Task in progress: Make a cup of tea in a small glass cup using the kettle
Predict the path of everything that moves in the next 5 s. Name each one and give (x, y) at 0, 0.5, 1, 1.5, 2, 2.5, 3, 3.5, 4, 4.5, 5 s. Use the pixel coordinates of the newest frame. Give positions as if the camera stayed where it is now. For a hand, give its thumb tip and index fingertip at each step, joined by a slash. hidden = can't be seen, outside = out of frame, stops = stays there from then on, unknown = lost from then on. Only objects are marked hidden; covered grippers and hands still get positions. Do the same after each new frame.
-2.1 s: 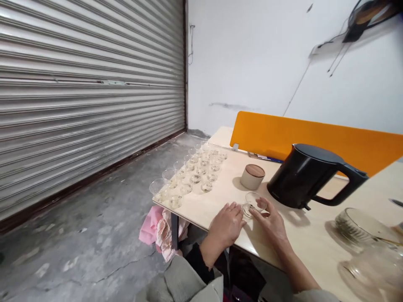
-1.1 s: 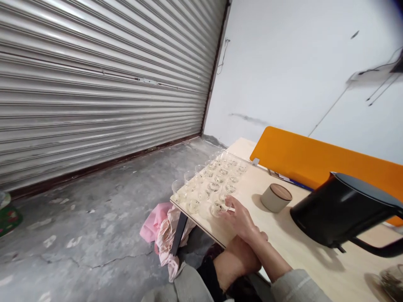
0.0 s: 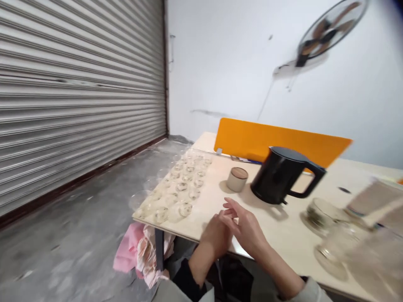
small clear cup: hidden (352, 247) (350, 246) (350, 248) (307, 219) (242, 208) (243, 207) (241, 208) (241, 204) stops
beige ceramic tea canister: (237, 181) (237, 181) (237, 181) (237, 181) (237, 181) (237, 181) (237, 181) (237, 181) (237, 181) (235, 182) (260, 180)
round wooden lid: (239, 173) (239, 173) (239, 173) (239, 173) (239, 173) (239, 173) (239, 173) (239, 173) (239, 173) (237, 173) (269, 171)
left hand: (235, 229)/(240, 222) (233, 232)/(237, 230) (233, 231)/(238, 228) (233, 232)/(238, 229) (234, 232)/(238, 229) (232, 229)/(235, 227) (233, 230)/(236, 225) (233, 229)/(236, 216) stops
right hand: (223, 214)/(224, 199) (387, 261)/(381, 249) (350, 253)/(347, 256) (361, 251)/(353, 248) (319, 230)/(310, 226) (243, 210)/(240, 213) (257, 198)/(255, 190) (245, 217)/(244, 208) (253, 206)/(252, 196) (231, 178)/(238, 166) (259, 176)/(271, 161)

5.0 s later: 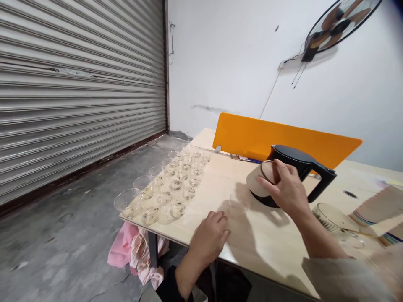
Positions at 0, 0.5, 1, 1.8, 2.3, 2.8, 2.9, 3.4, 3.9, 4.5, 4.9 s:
beige ceramic tea canister: (260, 181) (243, 236) (236, 236) (241, 238) (242, 239) (243, 238) stops
round wooden lid: (270, 172) (250, 230) (244, 229) (278, 239) (282, 243) stops
long golden spoon: (351, 232) (351, 232) (351, 232) (351, 232) (354, 235) (367, 221) (374, 223) (275, 238) (262, 241) (262, 222) (270, 198)
left hand: (228, 231)/(231, 221) (244, 263)/(234, 220) (246, 252)/(234, 215) (244, 258)/(232, 219) (244, 258)/(231, 219) (245, 258)/(232, 218) (245, 259)/(231, 219) (249, 262)/(231, 217) (251, 262)/(232, 217) stops
right hand: (260, 177)/(273, 161) (242, 238)/(249, 210) (236, 232)/(242, 208) (272, 241)/(280, 222) (361, 235)/(362, 238) outside/(393, 237) outside (292, 237)/(288, 243) (268, 230)/(275, 243) (281, 216)/(284, 227) (295, 200)/(291, 204)

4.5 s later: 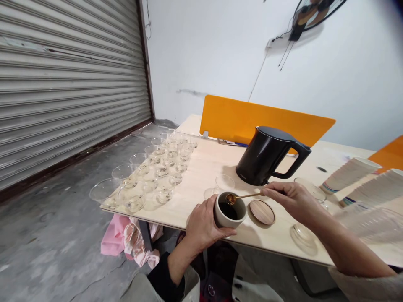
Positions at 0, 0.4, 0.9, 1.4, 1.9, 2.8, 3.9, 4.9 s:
beige ceramic tea canister: (229, 211) (230, 211) (230, 211) (229, 212) (228, 212) (224, 215) (239, 165) (220, 164)
round wooden lid: (261, 212) (261, 212) (261, 212) (261, 212) (261, 212) (234, 208) (249, 155) (223, 155)
long golden spoon: (244, 196) (251, 174) (248, 175) (326, 187) (324, 191) (318, 200) stops
left hand: (236, 233)/(218, 196) (237, 233)/(220, 195) (235, 233)/(219, 196) (231, 230)/(217, 197) (233, 232)/(218, 197) (238, 237)/(223, 198) (234, 240)/(228, 214) (233, 236)/(227, 219)
right hand: (261, 189)/(264, 199) (275, 174)/(271, 179) (268, 178)/(264, 179) (348, 192)/(340, 194) (300, 191)/(303, 183) (228, 220)/(228, 193) (240, 161)/(247, 142) (219, 161)/(221, 149)

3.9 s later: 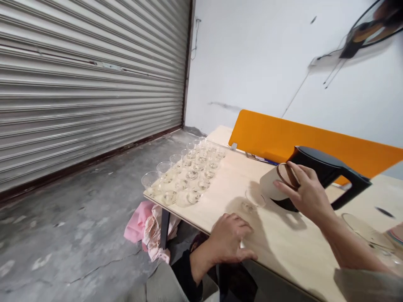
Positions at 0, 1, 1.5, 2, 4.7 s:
beige ceramic tea canister: (275, 184) (248, 180) (252, 181) stops
round wooden lid: (288, 175) (253, 171) (257, 173) stops
black electric kettle: (314, 170) (314, 170) (314, 170) (307, 181) (337, 267)
left hand: (262, 263)/(255, 234) (262, 259)/(254, 238) (260, 260)/(256, 235) (259, 261)/(256, 236) (305, 255)/(302, 236)
right hand: (277, 180)/(286, 162) (248, 176)/(251, 164) (264, 174)/(270, 161) (344, 179)/(347, 182) unknown

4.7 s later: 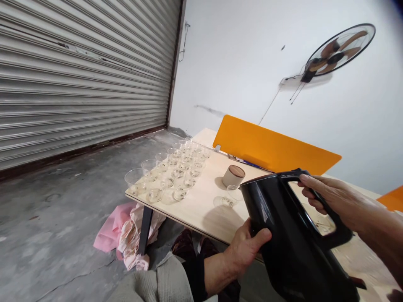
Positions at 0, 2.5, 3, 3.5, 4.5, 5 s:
small clear cup: (232, 197) (232, 197) (232, 197) (231, 198) (238, 206) (238, 206)
black electric kettle: (293, 235) (279, 181) stops
left hand: (272, 232)/(271, 219) (225, 203)/(222, 194) (225, 203)/(222, 194) (224, 205)/(222, 189) (225, 213)/(227, 197) (227, 213)/(230, 199)

